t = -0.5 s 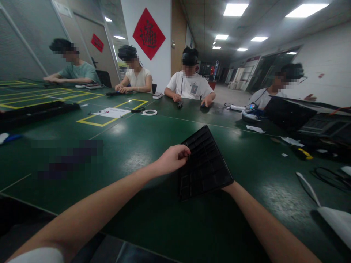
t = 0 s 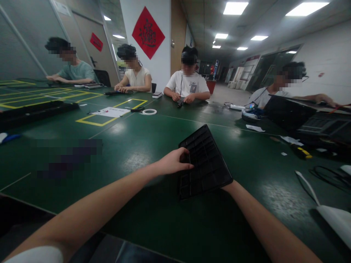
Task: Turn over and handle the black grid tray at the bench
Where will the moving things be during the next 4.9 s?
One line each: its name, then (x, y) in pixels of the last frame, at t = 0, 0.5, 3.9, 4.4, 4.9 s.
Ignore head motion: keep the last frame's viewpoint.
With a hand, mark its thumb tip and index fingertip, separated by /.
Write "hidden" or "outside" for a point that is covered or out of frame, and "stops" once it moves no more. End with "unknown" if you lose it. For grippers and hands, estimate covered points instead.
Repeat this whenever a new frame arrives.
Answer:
black grid tray: (204, 164) (174, 146) (206, 165) (207, 165) (196, 155)
left hand: (193, 167)/(190, 156) (169, 147)/(161, 144) (186, 164)/(188, 164) (187, 157)/(186, 155) (184, 157)/(179, 153)

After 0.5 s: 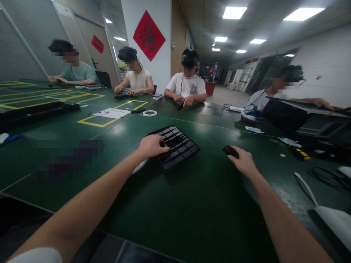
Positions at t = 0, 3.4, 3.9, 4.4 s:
black grid tray: (174, 147) (206, 166) (206, 166) (196, 156)
left hand: (170, 148)/(162, 145) (186, 164)/(188, 165) (187, 157)/(186, 156) (184, 158)/(179, 154)

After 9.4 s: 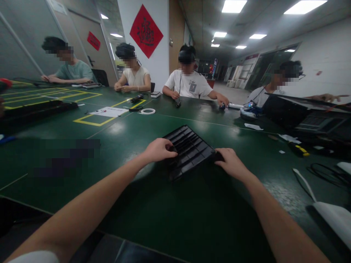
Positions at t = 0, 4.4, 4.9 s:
black grid tray: (186, 150) (205, 162) (205, 162)
left hand: (176, 154)/(171, 152) (186, 160)/(191, 158) (183, 154)/(184, 153)

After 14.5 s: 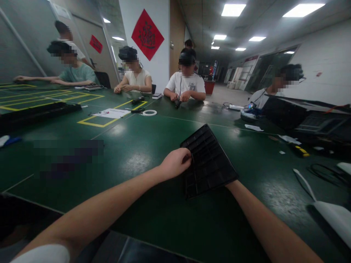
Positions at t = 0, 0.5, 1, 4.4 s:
black grid tray: (207, 163) (207, 164) (188, 148) (209, 166)
left hand: (189, 161)/(190, 161) (192, 158)/(189, 154) (180, 149)/(175, 147) (193, 161)/(189, 165)

